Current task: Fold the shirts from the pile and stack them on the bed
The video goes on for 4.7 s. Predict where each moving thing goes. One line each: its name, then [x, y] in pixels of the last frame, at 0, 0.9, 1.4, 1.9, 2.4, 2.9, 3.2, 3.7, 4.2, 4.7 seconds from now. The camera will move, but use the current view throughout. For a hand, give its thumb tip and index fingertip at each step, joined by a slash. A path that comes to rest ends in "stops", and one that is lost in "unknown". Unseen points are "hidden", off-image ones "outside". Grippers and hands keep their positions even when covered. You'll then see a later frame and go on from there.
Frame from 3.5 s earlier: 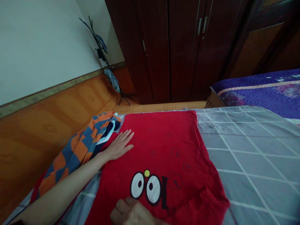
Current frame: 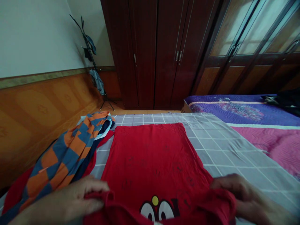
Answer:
red T-shirt with cartoon eyes: [152, 175] [150, 156] [149, 154] [150, 153] [150, 153] [153, 150] [150, 150] [149, 149] [150, 151] [147, 152]
left hand: [98, 201]/[107, 195] [126, 128]/[126, 123] [127, 129]/[126, 125] [125, 129]/[125, 124] [138, 139]/[137, 130] [149, 141]/[149, 131] [130, 137]/[130, 130] stops
right hand: [214, 196]/[213, 208] [170, 126]/[171, 127] [168, 127]/[167, 126] unknown

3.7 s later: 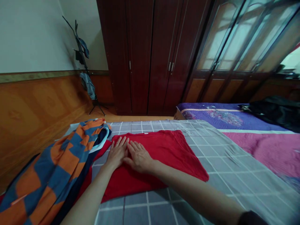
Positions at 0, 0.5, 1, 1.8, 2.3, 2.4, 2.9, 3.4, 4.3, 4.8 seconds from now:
right hand: [126, 159]/[130, 144] [168, 139]/[171, 131] [164, 153]/[166, 141] [160, 139]/[166, 130] [168, 139]/[173, 132] [167, 142]/[172, 133] [185, 162]/[187, 150] [160, 153]/[162, 141] [164, 140]/[163, 134] [164, 140]/[163, 134]

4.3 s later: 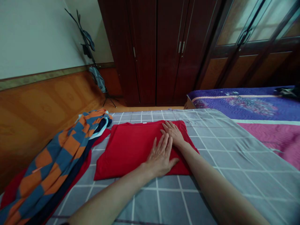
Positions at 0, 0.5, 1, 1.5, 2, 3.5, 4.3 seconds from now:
red T-shirt with cartoon eyes: [145, 149] [146, 148] [150, 147] stops
left hand: [177, 158]/[171, 137] [112, 163]/[108, 148] [162, 157]/[156, 140] [143, 144]/[141, 132] [125, 131]/[121, 124] [135, 169]/[132, 148] [138, 142]/[133, 131]

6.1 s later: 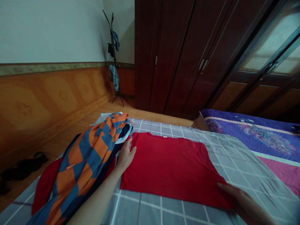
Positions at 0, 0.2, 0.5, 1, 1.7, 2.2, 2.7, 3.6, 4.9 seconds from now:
red T-shirt with cartoon eyes: [169, 166] [169, 165] [156, 163] [150, 160] [148, 159] [159, 175] [159, 176] [161, 178] [164, 185]
left hand: [135, 146]/[134, 138] [132, 143]/[131, 137] [132, 139]/[132, 138] [136, 147]/[135, 139] [136, 149]/[133, 140] [141, 162]/[141, 150] [139, 211]/[145, 207] [136, 215]/[147, 215] outside/[170, 181]
right hand: [216, 183]/[214, 186] [215, 179]/[212, 181] [171, 152]/[168, 148] [133, 178]/[127, 168] [171, 195]/[160, 183] [199, 208]/[192, 213] [190, 207]/[183, 205] [197, 207]/[193, 208] [173, 188]/[172, 169]

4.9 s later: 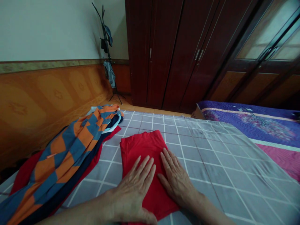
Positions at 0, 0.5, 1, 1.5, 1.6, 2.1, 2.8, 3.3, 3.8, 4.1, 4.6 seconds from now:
left hand: [155, 221]/[155, 166] outside/[162, 180] outside/[173, 206] outside/[172, 208] outside/[172, 208] [156, 221]/[170, 207] [156, 218]/[171, 206] [164, 182]/[168, 176] [164, 161]/[162, 146] [154, 152]/[150, 138] [156, 152]/[154, 154]
right hand: [160, 173]/[159, 154] [161, 173]/[157, 155] [159, 155]/[156, 143] [146, 144]/[146, 134] [145, 140]/[148, 130] [129, 152]/[129, 139] [140, 161]/[140, 145] [164, 175]/[157, 160] [161, 177]/[158, 160] stops

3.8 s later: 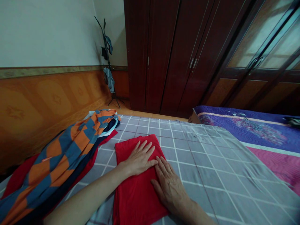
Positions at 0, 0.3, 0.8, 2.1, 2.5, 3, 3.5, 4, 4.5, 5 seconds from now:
left hand: [157, 164]/[157, 149] [148, 156]/[145, 141] [151, 155]/[148, 157] [153, 154]/[153, 141] [139, 154]/[140, 140] [143, 201]/[146, 167] outside/[150, 183] outside/[151, 187] outside/[151, 186] [142, 183]/[137, 155]
right hand: [155, 181]/[153, 163] [154, 180]/[153, 162] [154, 180]/[153, 162] [155, 181]/[153, 163] [155, 180]/[153, 162] [156, 180]/[153, 162] [143, 176]/[142, 159] [136, 157]/[136, 145] [130, 152]/[131, 141] [133, 145]/[130, 142]

